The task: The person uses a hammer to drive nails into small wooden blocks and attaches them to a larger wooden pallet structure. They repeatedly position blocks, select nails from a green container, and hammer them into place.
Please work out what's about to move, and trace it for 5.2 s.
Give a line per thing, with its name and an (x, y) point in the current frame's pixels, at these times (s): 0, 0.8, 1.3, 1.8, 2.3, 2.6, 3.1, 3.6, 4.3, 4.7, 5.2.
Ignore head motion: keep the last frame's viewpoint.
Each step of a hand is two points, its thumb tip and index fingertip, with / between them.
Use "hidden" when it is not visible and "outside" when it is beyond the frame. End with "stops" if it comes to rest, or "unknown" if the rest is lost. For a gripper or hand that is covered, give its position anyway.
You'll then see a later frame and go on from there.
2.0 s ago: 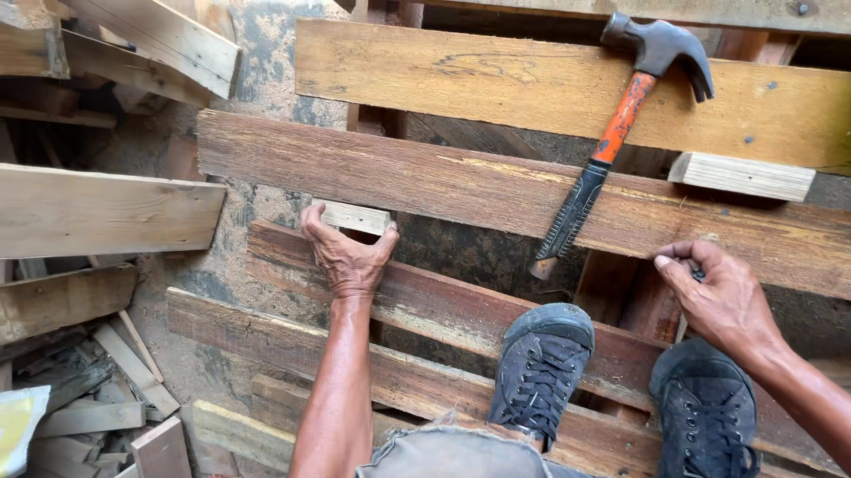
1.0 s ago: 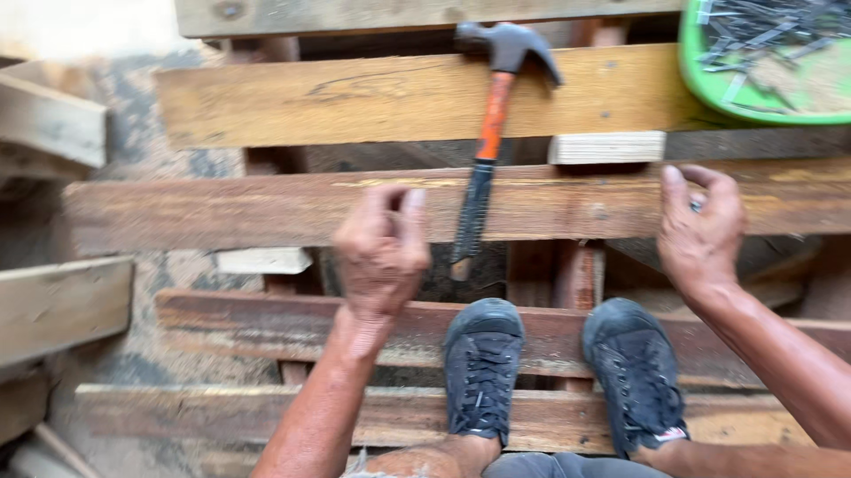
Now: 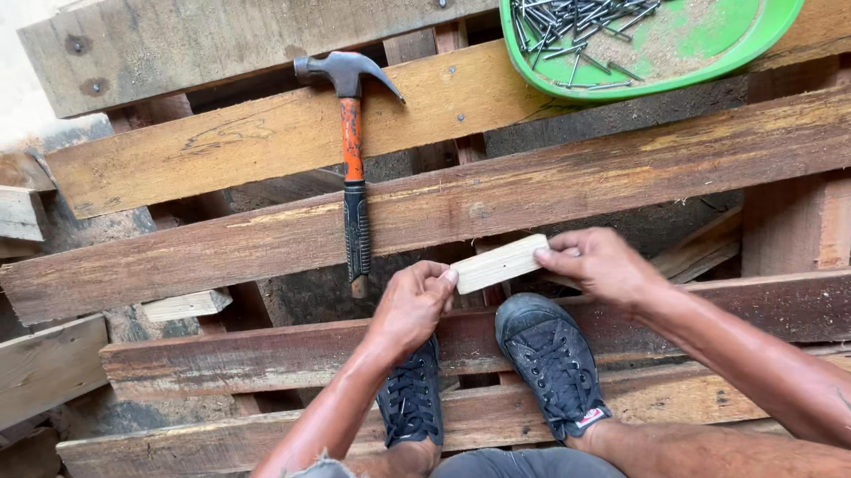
claw hammer with orange and black handle: (352, 155) (352, 155) (352, 155) (352, 155) (352, 155) (352, 155) (352, 155) (352, 155) (402, 197) (446, 226) (433, 220)
long dark reddish-brown plank: (489, 340) (489, 340) (489, 340) (485, 335) (481, 290) (481, 301) (481, 291) stops
left hand: (450, 277)/(453, 277) (450, 258)/(453, 262) (415, 266)/(415, 274) (319, 312)/(315, 327) (294, 278)/(298, 298) (322, 306)/(298, 293) (322, 345)/(301, 283) (367, 235)/(338, 222) (427, 240)/(405, 223) (472, 270)/(451, 253) (466, 262)/(445, 242)
right hand: (536, 254)/(536, 257) (525, 248)/(527, 255) (547, 249)/(558, 250) (605, 262)/(639, 289) (621, 198)/(639, 235) (612, 224)/(635, 229) (626, 307)/(626, 228) (537, 222)/(536, 219) (491, 256)/(481, 238) (485, 246)/(481, 227) (499, 242)/(495, 226)

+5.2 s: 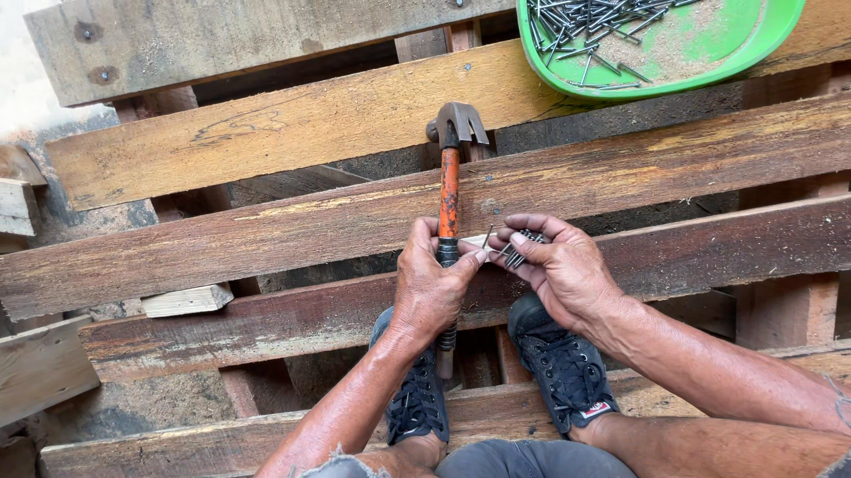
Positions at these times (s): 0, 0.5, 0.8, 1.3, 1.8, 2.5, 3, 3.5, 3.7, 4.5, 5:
claw hammer with orange and black handle: (449, 212) (455, 215) (404, 230) (401, 343) (351, 257) (348, 241) (339, 279) (452, 413) (471, 413) (471, 401) (468, 396)
bunch of steel nails: (523, 248) (517, 254) hidden hidden hidden hidden (525, 334) (560, 324) (579, 318) (553, 298) (553, 298)
single steel nail: (487, 240) (482, 257) (463, 261) hidden hidden (497, 391) (522, 362) (544, 337) (554, 325) (524, 276) (523, 276)
left hand: (481, 255)/(459, 235) (477, 263)/(456, 244) (422, 269)/(402, 259) (409, 380)/(388, 367) (370, 288)/(349, 282) (368, 276)/(346, 270) (361, 309)/(341, 309) (435, 448)/(423, 432) (454, 439)/(441, 427) (462, 425)/(435, 415) (449, 422)/(431, 404)
right hand: (512, 236)/(508, 221) (492, 244)/(489, 249) (463, 264)/(468, 266) (444, 258)/(456, 257) (451, 252)/(462, 252) (491, 380)/(495, 393) (512, 334)/(517, 344) (525, 333)/(531, 348) (551, 310)/(552, 326) (519, 281)/(520, 276) (518, 281)/(518, 275)

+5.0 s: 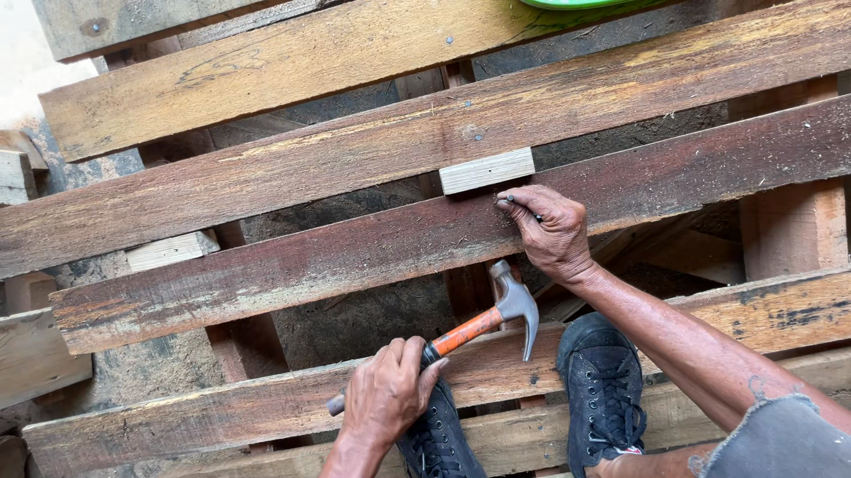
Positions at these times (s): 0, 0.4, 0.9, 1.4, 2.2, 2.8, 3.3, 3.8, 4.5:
claw hammer with orange and black handle: (459, 336) (461, 296) (460, 287) (458, 287) (432, 281) (469, 307) (475, 299) (457, 271) (442, 322)
left hand: (441, 367)/(420, 349) (437, 343)/(427, 333) (445, 326)/(428, 331) (445, 331)/(433, 336) (425, 329)/(414, 334) (449, 345)/(436, 334) (449, 332)/(424, 322) (446, 311)/(414, 316) (435, 320)/(424, 326)
right hand: (501, 205)/(500, 198) (503, 216)/(501, 204) (512, 214)/(497, 205) (506, 212)/(497, 200) (510, 259)/(524, 215) (538, 246)/(552, 243) (555, 257)/(565, 255) (516, 249)/(552, 255) (543, 256)/(556, 253)

